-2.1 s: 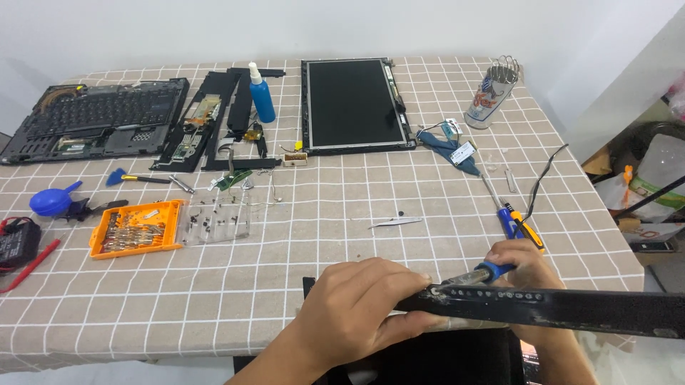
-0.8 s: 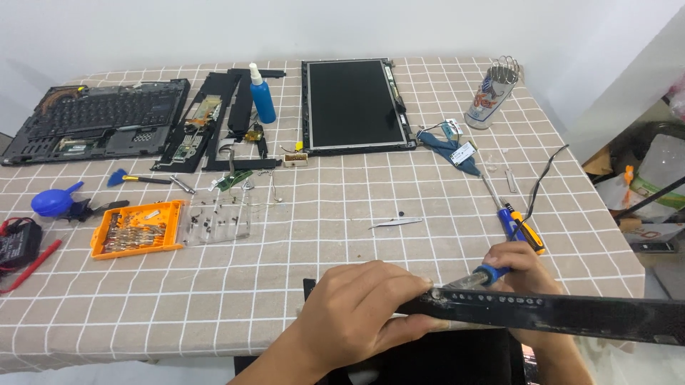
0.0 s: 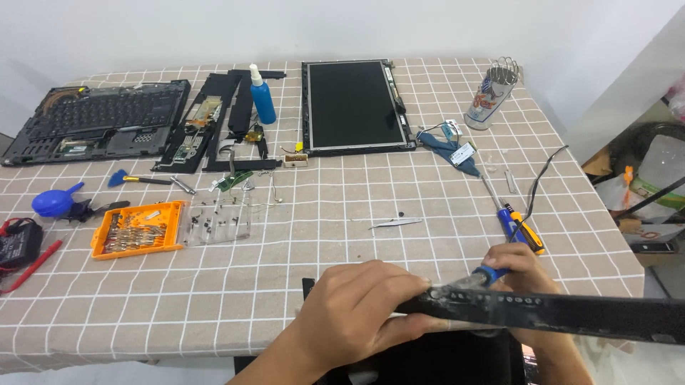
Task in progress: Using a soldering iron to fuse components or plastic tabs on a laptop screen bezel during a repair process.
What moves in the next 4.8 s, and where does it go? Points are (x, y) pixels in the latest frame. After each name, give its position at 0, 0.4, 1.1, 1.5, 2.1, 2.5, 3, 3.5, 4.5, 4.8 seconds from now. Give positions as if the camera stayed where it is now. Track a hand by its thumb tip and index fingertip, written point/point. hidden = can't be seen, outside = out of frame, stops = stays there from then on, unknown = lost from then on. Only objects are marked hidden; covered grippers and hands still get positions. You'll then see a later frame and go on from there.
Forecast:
black laptop screen bezel: (482, 307) (428, 258) (367, 237) (362, 233) (361, 233) (365, 236) stops
blue-handled soldering iron: (478, 278) (517, 218) (510, 255) (493, 280) (455, 263) (451, 263) (440, 260) (431, 256) stops
left hand: (438, 321)/(421, 287) (396, 278)/(383, 251) (349, 249)/(341, 233) (347, 246)/(341, 228) (344, 244)/(340, 230) (346, 248)/(339, 233) (346, 250)/(341, 238) stops
right hand: (487, 285)/(485, 267) (531, 248)/(532, 229) (531, 265)/(533, 246) (516, 294)/(520, 264) (481, 281)/(475, 247) (480, 280)/(469, 246) (467, 275)/(457, 244) (456, 270)/(450, 243) stops

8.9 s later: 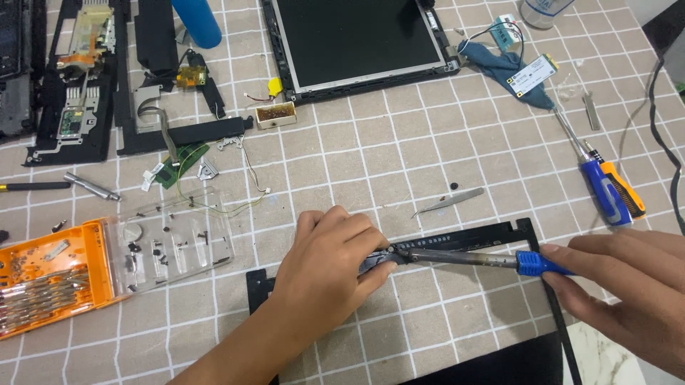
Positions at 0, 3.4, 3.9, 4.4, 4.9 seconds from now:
black laptop screen bezel: (423, 246) (443, 293) (437, 287) (441, 287) (473, 279)
blue-handled soldering iron: (508, 262) hidden hidden (607, 231) (658, 216)
left hand: (392, 269)/(377, 257) (405, 305)/(411, 286) (405, 296)/(408, 280) (408, 308)/(412, 286) (439, 300)/(434, 271)

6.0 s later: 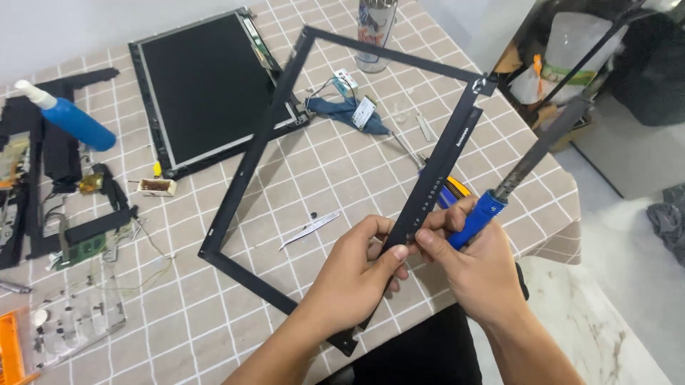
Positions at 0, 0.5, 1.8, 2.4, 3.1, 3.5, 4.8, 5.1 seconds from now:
black laptop screen bezel: (415, 212) (417, 216) (430, 216) (436, 216) (422, 213) (424, 209) (417, 211) (408, 210)
blue-handled soldering iron: (505, 188) (513, 187) (532, 200) (545, 189) (533, 193) (541, 198) (537, 204) (561, 187)
left hand: (404, 247)/(404, 245) (407, 248)/(413, 249) (419, 256)/(418, 257) (421, 258)/(423, 257) (417, 252)/(415, 257) (416, 248)/(417, 253) (412, 249)/(410, 241) (393, 241)/(396, 240)
right hand: (421, 231)/(456, 230) (423, 238)/(453, 231) (430, 244)/(462, 242) (436, 244)/(470, 234) (429, 240)/(461, 236) (429, 239)/(465, 234) (422, 239)/(459, 239) (452, 224)/(484, 226)

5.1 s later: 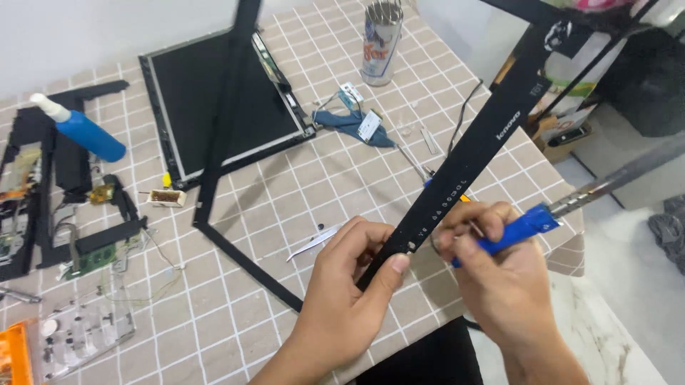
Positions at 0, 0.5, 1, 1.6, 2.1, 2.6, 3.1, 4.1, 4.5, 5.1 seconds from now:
black laptop screen bezel: (417, 226) (329, 249) (258, 304) (253, 292) (241, 284) (266, 289) (278, 274) (264, 282) (271, 277) (272, 276)
blue-handled soldering iron: (567, 204) (606, 191) (468, 226) (412, 289) (405, 273) (396, 254) (369, 267) (378, 271) (393, 271) (404, 282)
left hand: (403, 255)/(406, 255) (291, 280)/(297, 271) (229, 310)/(224, 314) (239, 306)/(227, 294) (229, 299)/(219, 296) (254, 358)/(252, 349) (141, 345)/(139, 347) (242, 290)/(245, 284) (250, 290)/(251, 279) (249, 284)/(251, 278)
right hand: (461, 239)/(491, 241) (552, 220)/(555, 237) (476, 260)/(476, 240) (440, 305)/(431, 272) unknown

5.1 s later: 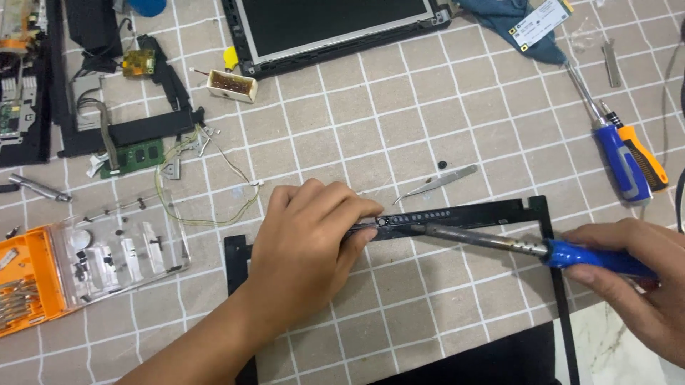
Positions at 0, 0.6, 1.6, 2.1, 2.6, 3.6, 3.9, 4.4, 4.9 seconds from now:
blue-handled soldering iron: (535, 249) (511, 248) (503, 243) (500, 242) (499, 243) stops
right hand: (572, 277)/(572, 235) (551, 283)/(554, 231) (545, 278)/(545, 229) (543, 276)/(543, 229) (540, 278)/(542, 228) (541, 278)/(545, 229) (543, 276)/(545, 228) (542, 281)/(547, 232) (541, 282)/(546, 234)

